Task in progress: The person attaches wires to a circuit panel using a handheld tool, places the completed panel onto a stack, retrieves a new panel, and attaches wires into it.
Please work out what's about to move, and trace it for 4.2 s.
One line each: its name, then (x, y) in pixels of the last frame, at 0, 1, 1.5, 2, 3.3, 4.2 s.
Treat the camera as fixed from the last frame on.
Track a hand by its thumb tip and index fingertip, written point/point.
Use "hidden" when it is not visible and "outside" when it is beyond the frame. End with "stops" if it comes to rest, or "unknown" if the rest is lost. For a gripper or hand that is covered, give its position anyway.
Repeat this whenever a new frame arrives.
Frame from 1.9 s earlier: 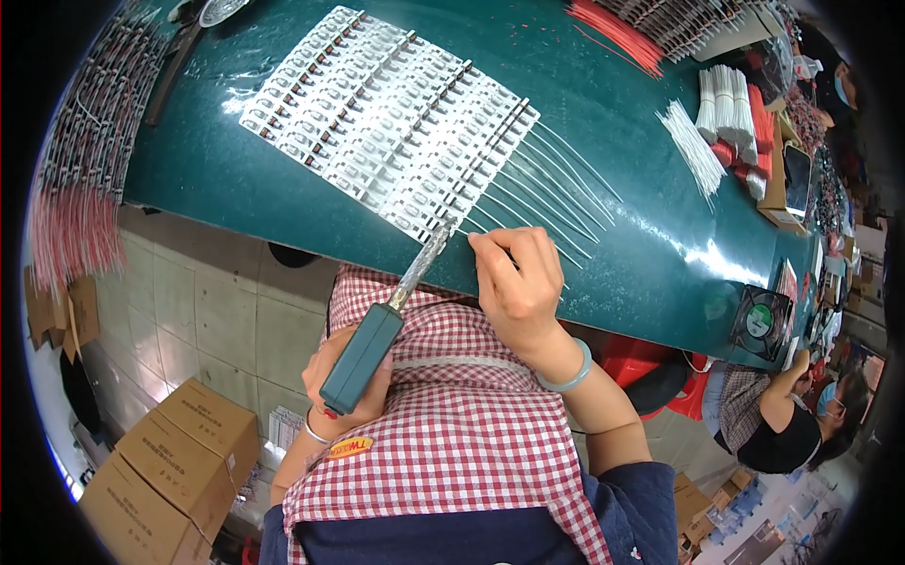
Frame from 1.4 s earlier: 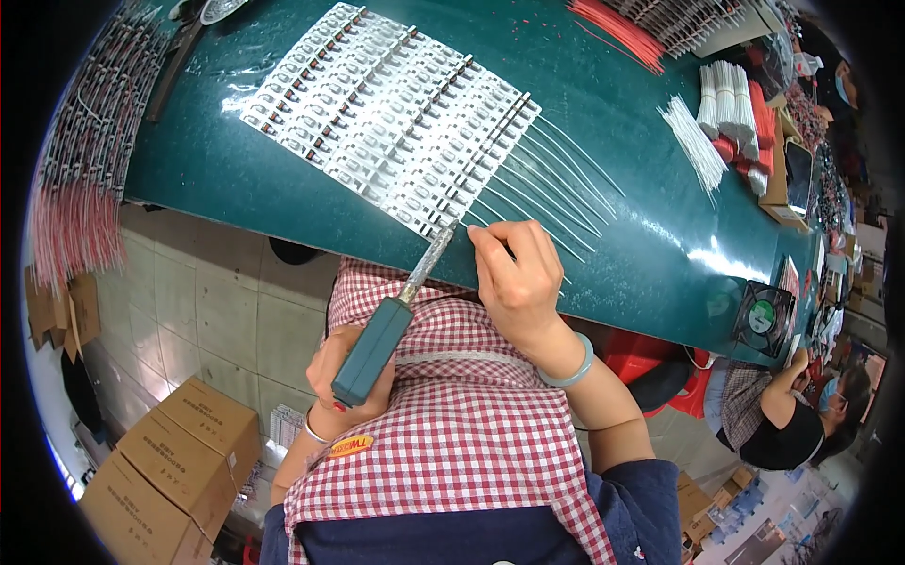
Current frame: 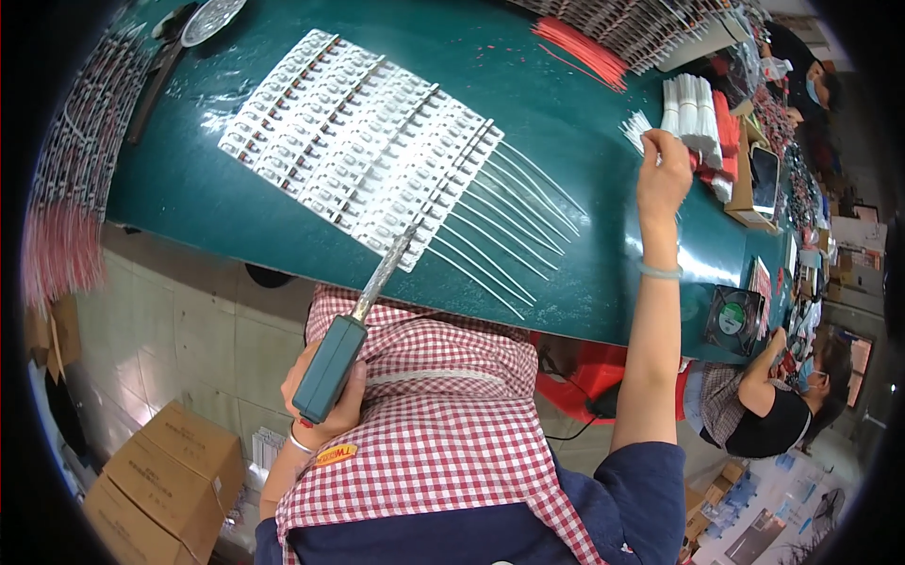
green soldering gun: (337, 353) (355, 369) (340, 378) (341, 381) (309, 331) (317, 281)
white wire: hidden (435, 269) (436, 267) (423, 273) (467, 308) (467, 308)
left hand: (356, 368)/(343, 349) (359, 375)/(354, 369) (354, 385)/(343, 370) (356, 388)/(345, 375) (342, 356)/(333, 331) (350, 305)/(332, 268)
right hand: (644, 139)/(645, 138) (449, 278)/(449, 270) (449, 276)/(450, 269) (435, 283)/(434, 276) (548, 110)/(551, 98) (574, 36)/(565, 26)

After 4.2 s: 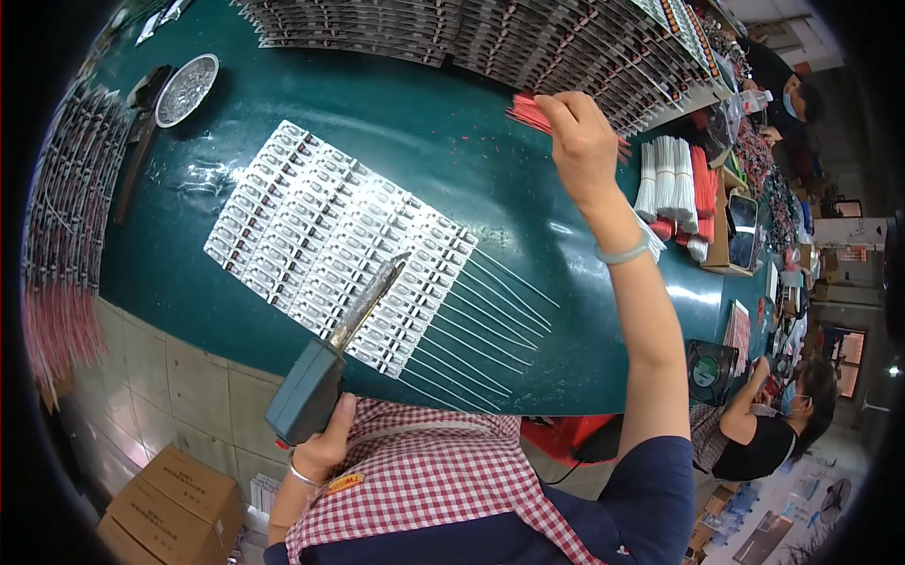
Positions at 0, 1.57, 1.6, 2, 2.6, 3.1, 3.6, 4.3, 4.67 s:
green soldering gun: (314, 379) (402, 325) (402, 325) (389, 332) (271, 343) (374, 344) (392, 343) (371, 353) (396, 339)
small bunch of red wires: (573, 120) (526, 271) (526, 271) (525, 271) (526, 269) (520, 282) stops
left hand: (345, 397)/(327, 367) (416, 354)/(411, 336) (416, 354)/(411, 336) (401, 361)/(390, 335) (328, 392)/(282, 336) (400, 374)/(391, 353) (407, 366)/(403, 351) (393, 375)/(387, 353) (406, 365)/(403, 349)
right hand: (553, 117)/(544, 108) (496, 266)/(488, 247) (496, 266)/(488, 247) (494, 265)/(487, 246) (495, 261)/(491, 248) (491, 281)/(488, 261) stops

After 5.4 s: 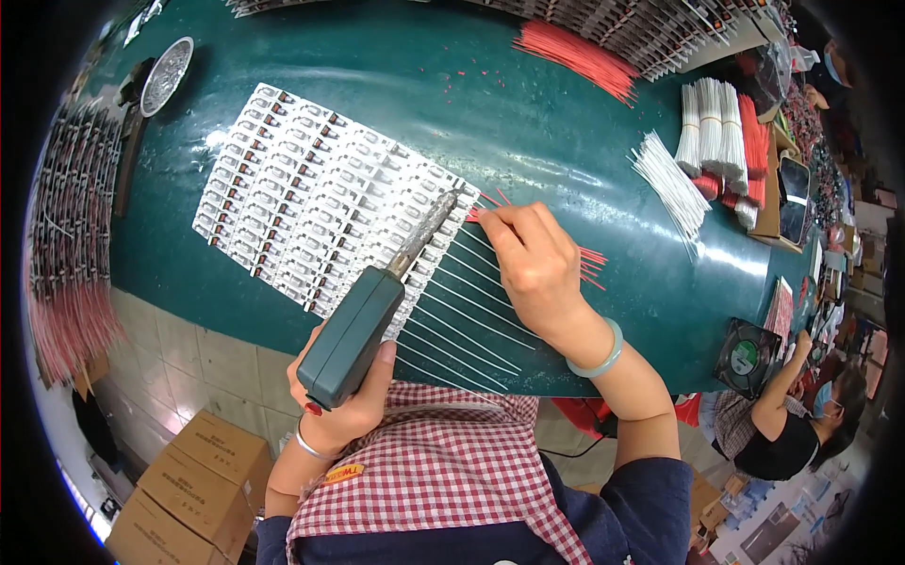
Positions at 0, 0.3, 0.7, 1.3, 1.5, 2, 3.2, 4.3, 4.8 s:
green soldering gun: (359, 322) (350, 324) (343, 328) (322, 329) (324, 325) (317, 326) (316, 307) (380, 329) (359, 339)
small bunch of red wires: (536, 240) (601, 278) (591, 211) (550, 180) (569, 173) (635, 145) (531, 242) (527, 250) (527, 250)
left hand: (385, 349)/(371, 324) (380, 351)/(366, 327) (370, 352)/(355, 331) (353, 354)/(336, 339) (354, 351)/(336, 337) (350, 353)/(330, 336) (355, 353)/(334, 307) (389, 352)/(384, 341) (380, 361)/(369, 340)
right hand: (499, 240)/(491, 215) (572, 270)/(563, 254) (575, 212)/(575, 195) (532, 181)/(542, 175) (547, 173)/(558, 172) (593, 175)/(590, 171) (502, 231)/(494, 220) (492, 246)/(485, 228) (493, 247)/(487, 229)

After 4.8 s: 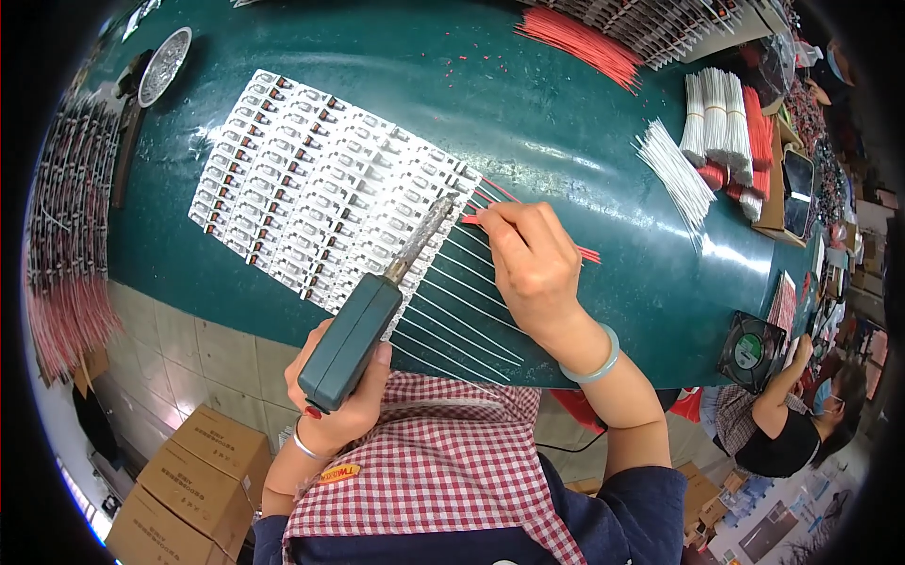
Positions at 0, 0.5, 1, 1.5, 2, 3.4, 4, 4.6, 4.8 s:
green soldering gun: (358, 328) (359, 332) (370, 329) (351, 338) (350, 344) (345, 355) (359, 352) (346, 366) (348, 368)
small bunch of red wires: (532, 236) (525, 247) (520, 250) (520, 252) (515, 261) (509, 267) (506, 268) (504, 273) (500, 282)
left hand: (380, 351)/(368, 328) (378, 355)/(366, 335) (382, 350)/(372, 337) (374, 359)/(363, 341) (371, 365)/(358, 343) (368, 375)/(356, 355) (373, 372)/(364, 358) (367, 379)/(356, 361) (366, 379)/(356, 364)
right hand: (496, 234)/(491, 214) (491, 241)/(484, 226) (491, 243)/(481, 228) (490, 243)/(481, 228) (484, 252)/(477, 239) (481, 260)/(474, 247) (476, 264)/(465, 249) (474, 264)/(464, 251) (471, 272)/(462, 261)

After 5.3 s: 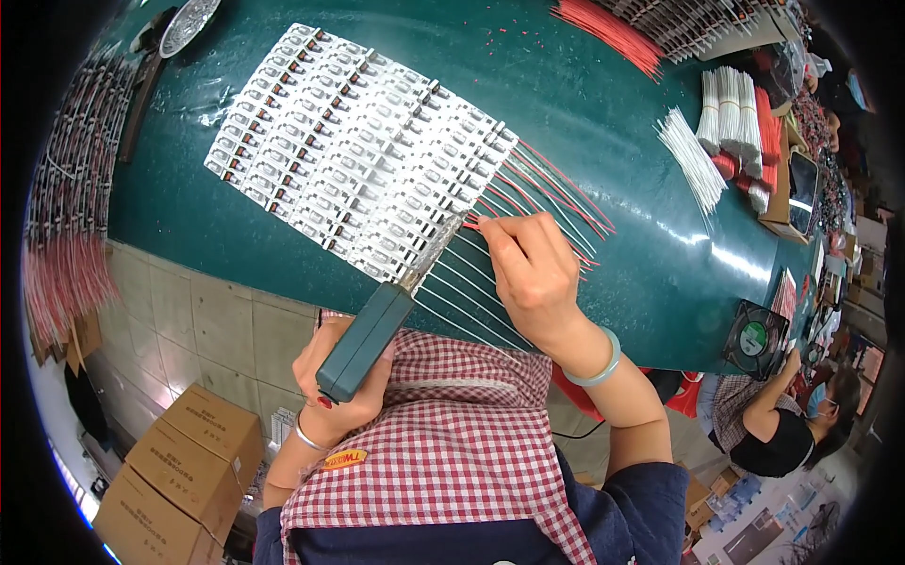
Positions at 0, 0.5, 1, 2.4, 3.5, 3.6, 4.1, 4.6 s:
green soldering gun: (373, 328) (355, 340) (365, 339) (328, 341) (361, 342) (361, 341) (361, 342) (352, 348)
small bunch of red wires: (526, 246) (521, 256) (518, 256) (518, 254) (512, 264) stops
left hand: (384, 345)/(377, 331) (376, 354)/(364, 334) (381, 353)/(372, 338) (368, 361)/(352, 336) (378, 364)/(366, 347) stops
right hand: (495, 236)/(490, 222) (492, 242)/(486, 229) (487, 246)/(481, 233) (488, 246)/(480, 232) (481, 257)/(471, 247) stops

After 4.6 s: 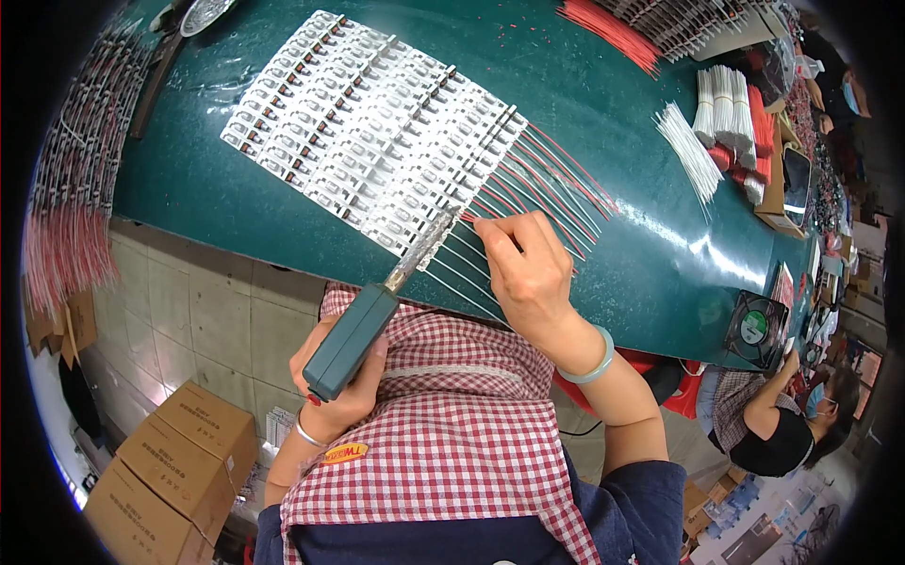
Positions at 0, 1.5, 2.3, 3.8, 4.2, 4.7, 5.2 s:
green soldering gun: (359, 328) (352, 338) (359, 340) (226, 219) (270, 193) (275, 190) (270, 209)
small bunch of red wires: (522, 243) (516, 252) (510, 261) hidden hidden hidden hidden
few red wires: hidden hidden hidden hidden hidden (615, 35) (632, 48)
left hand: (379, 347)/(368, 328) (372, 356)/(362, 340) (372, 355)/(362, 341) (277, 261)/(256, 224) (322, 229)/(296, 192) (328, 221)/(301, 188) (323, 243)/(297, 204)
right hand: (492, 236)/(483, 224) (486, 247)/(477, 233) (478, 252)/(471, 243) (543, 234)/(528, 215) (588, 39)/(593, 27) (596, 32)/(593, 26) (607, 46)/(596, 38)

